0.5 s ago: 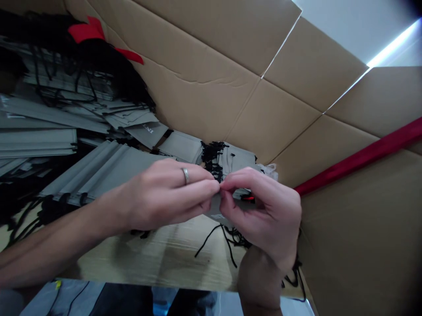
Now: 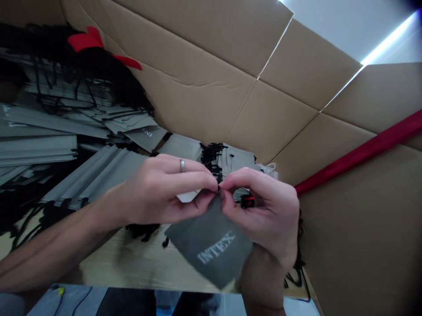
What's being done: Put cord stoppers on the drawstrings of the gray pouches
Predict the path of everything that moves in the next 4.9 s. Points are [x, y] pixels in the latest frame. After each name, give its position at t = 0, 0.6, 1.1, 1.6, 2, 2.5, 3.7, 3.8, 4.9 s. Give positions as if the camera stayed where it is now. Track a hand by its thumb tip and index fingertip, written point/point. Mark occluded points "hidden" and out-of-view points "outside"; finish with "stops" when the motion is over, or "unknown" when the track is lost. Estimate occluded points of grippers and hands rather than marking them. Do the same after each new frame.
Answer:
gray INTEX drawstring pouch: [211, 241] [209, 235] [216, 208] [212, 227] [213, 214] [213, 225] [216, 208] [209, 211] [181, 260]
left hand: [210, 189]/[214, 191] [209, 193]/[211, 195] [212, 192]/[216, 196] [219, 193]/[215, 195] [207, 198]/[215, 202] [212, 194]/[210, 203] [221, 190]/[223, 197] [219, 187]/[214, 202] [209, 206]/[195, 221]
right hand: [227, 189]/[223, 192] [230, 188]/[222, 201] [228, 189]/[222, 201] [232, 187]/[228, 196] [229, 189]/[221, 201] [228, 189]/[223, 201] [241, 183]/[240, 189] [236, 188]/[246, 176] [232, 215]/[234, 192]

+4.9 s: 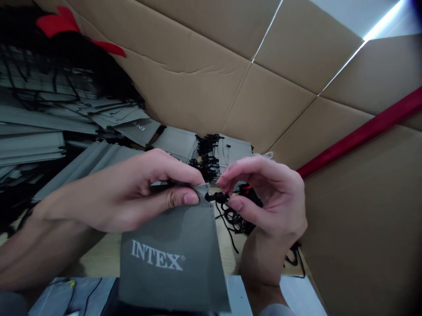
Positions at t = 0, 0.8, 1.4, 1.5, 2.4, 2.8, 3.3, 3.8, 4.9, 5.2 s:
gray INTEX drawstring pouch: [173, 250] [192, 220] [179, 217] [175, 223] [173, 220] [179, 217] [175, 215] [170, 218] [167, 218] [170, 214]
left hand: [200, 196]/[187, 211] [210, 189]/[212, 196] [205, 185]/[201, 197] [203, 192]/[202, 205] [201, 187]/[201, 201] [199, 185]/[198, 201] [201, 176]/[197, 193] [206, 179]/[196, 195] [203, 179]/[191, 192] [200, 181]/[196, 196]
right hand: [224, 203]/[225, 180] [224, 183]/[224, 183] [212, 195]/[216, 191] [215, 198]/[220, 196] [225, 184]/[214, 186] [228, 173]/[214, 178] [220, 183]/[206, 183] [209, 190]/[210, 182] [225, 176]/[207, 174] [226, 172]/[208, 175]

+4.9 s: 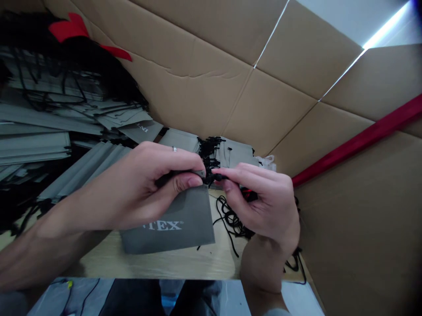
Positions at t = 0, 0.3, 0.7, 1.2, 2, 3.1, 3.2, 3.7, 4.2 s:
gray INTEX drawstring pouch: [171, 219] [175, 215] [175, 224] [158, 233] [169, 270] [195, 177] [196, 172] [155, 107] hidden
left hand: [207, 182]/[195, 194] [205, 183]/[199, 198] [206, 187]/[192, 198] [204, 188]/[195, 204] [214, 224]/[181, 230] [188, 155]/[177, 169] [183, 151]/[179, 159] unknown
right hand: [228, 179]/[211, 177] [229, 175]/[211, 178] [230, 186]/[215, 157] [217, 197]/[221, 198] [228, 219]/[233, 206] [218, 184]/[226, 185] [223, 167]/[224, 171] [171, 141]/[151, 120] [129, 186]/[128, 163]

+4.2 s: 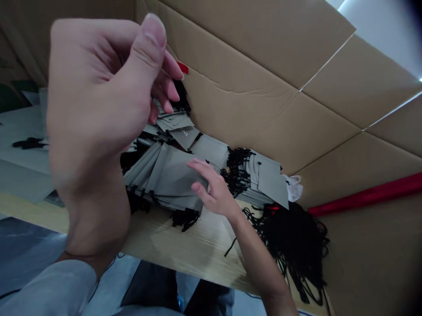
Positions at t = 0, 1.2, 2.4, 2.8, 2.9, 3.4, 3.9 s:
gray INTEX drawstring pouch: [210, 150] [212, 148] [230, 144] [275, 163] [264, 169] [253, 215] [241, 228]
left hand: [165, 17]/[184, 77] [207, 65]/[203, 104] [241, 159]/[223, 168] [262, 179]/[291, 172] [260, 176]/[275, 177] [276, 198]/[271, 199] [287, 192]/[295, 186]
right hand: [190, 186]/[187, 165] [202, 150]/[198, 155] [249, 146]/[246, 150] [317, 163]/[294, 166] [312, 163]/[293, 167] [293, 188]/[303, 183] [307, 190]/[328, 188]

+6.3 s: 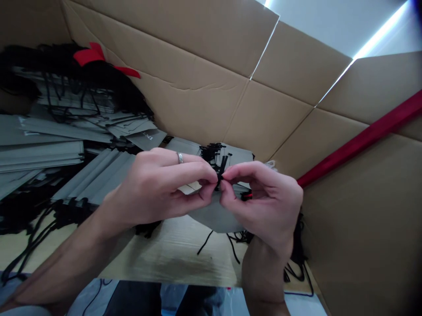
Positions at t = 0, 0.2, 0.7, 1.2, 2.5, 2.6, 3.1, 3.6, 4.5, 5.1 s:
gray INTEX drawstring pouch: [216, 211] [208, 215] [211, 217] [211, 220] [198, 236] [198, 226] [207, 208] [204, 212] [205, 211] [210, 201]
left hand: [210, 178]/[210, 188] [209, 181]/[210, 189] [212, 177]/[215, 181] [210, 170]/[217, 176] [213, 178]/[218, 178] [213, 178]/[218, 176] [212, 175]/[218, 176] [211, 176]/[215, 176] [213, 177]/[217, 175] [210, 172]/[219, 171]
right hand: [223, 185]/[223, 182] [224, 186]/[224, 183] [224, 180]/[224, 177] [226, 174]/[226, 174] [228, 173]/[228, 173] [229, 173]/[229, 172] [228, 172]/[230, 167] [223, 173]/[226, 169] [229, 170]/[230, 166] [227, 167]/[227, 168]

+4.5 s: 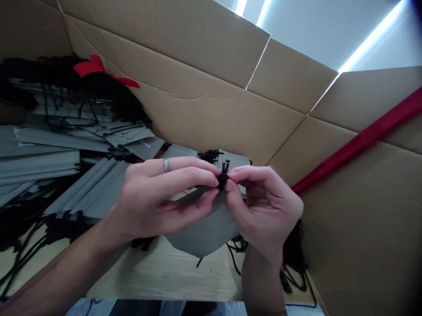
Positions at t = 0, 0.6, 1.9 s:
gray INTEX drawstring pouch: [206, 225] [210, 214] [197, 229]
left hand: [212, 189]/[217, 188] [210, 184]/[218, 184] [208, 194]/[202, 213]
right hand: [228, 181]/[230, 179] [227, 179]/[226, 182] [220, 194]/[222, 188]

